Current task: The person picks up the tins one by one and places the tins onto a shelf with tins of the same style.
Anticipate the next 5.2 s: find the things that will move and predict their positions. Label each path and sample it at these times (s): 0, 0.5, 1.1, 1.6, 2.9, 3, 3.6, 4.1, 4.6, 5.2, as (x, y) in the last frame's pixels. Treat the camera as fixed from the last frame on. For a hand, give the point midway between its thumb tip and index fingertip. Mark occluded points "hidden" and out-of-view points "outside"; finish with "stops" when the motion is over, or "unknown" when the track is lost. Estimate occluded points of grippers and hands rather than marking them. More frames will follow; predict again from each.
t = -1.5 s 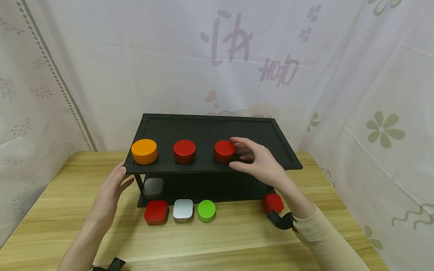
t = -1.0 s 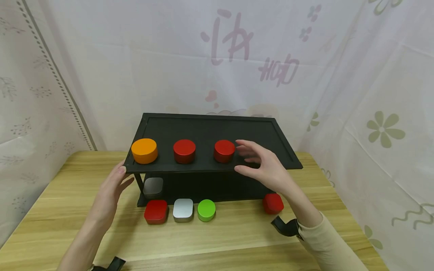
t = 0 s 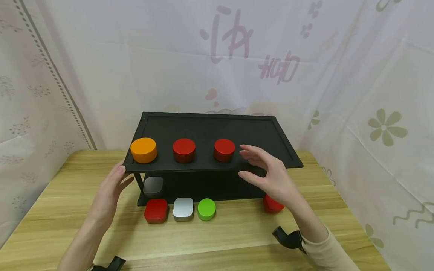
right hand: (236, 161) (237, 166) (236, 173) (230, 180) (211, 194) (209, 194) (201, 202) (200, 205) (199, 208) (199, 211)

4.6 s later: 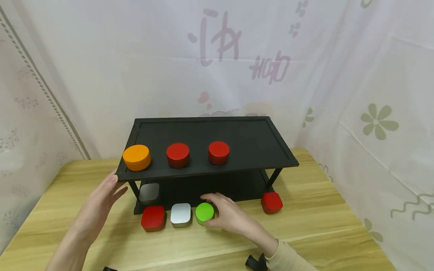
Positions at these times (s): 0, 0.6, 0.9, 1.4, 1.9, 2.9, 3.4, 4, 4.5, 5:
green round tin: (205, 213) (205, 215) (205, 215) (205, 216) (205, 213) (208, 212) (210, 212) (216, 208) (230, 201) (247, 189)
right hand: (196, 212) (197, 216) (197, 216) (197, 217) (197, 215) (199, 214) (202, 213) (207, 211) (223, 202) (241, 189)

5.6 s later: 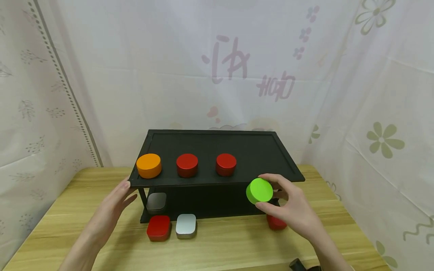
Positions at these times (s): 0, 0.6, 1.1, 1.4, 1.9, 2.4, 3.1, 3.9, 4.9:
green round tin: (260, 191) (267, 181) (269, 174) (268, 169) (267, 165) stops
right hand: (254, 193) (261, 182) (263, 174) (263, 170) (261, 164) (259, 163) (258, 163) (259, 162) (266, 165)

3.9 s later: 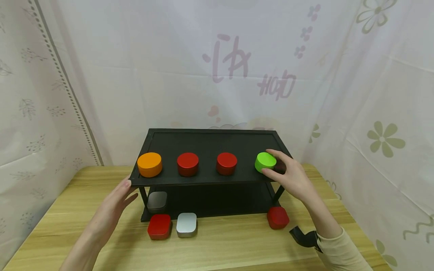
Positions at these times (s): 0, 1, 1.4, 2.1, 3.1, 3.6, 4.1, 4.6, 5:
right hand: (260, 161) (266, 164) (269, 167) (270, 174) (254, 190) (242, 197) (229, 203) (214, 207) (204, 212)

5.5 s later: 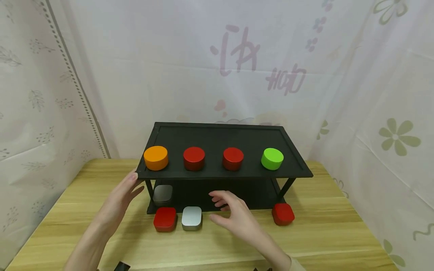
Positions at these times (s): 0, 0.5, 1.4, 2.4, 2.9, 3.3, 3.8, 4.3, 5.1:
silver square tin: (192, 218) (192, 218) (192, 218) (192, 217) (192, 217) (192, 212) (195, 205) (195, 198) (194, 194)
right hand: (203, 207) (196, 212) (189, 217) (187, 218) (187, 217) (188, 213) (190, 206) (191, 199) (190, 194)

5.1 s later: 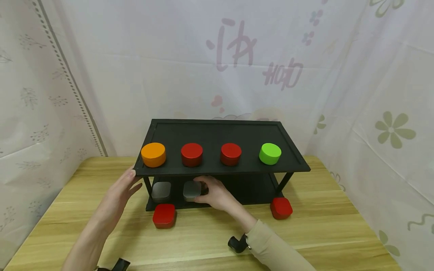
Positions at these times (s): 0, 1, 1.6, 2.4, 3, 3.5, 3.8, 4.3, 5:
right hand: (188, 191) (186, 191) (185, 189) (186, 188) (186, 188) (182, 190) (177, 196) (171, 205) (165, 215)

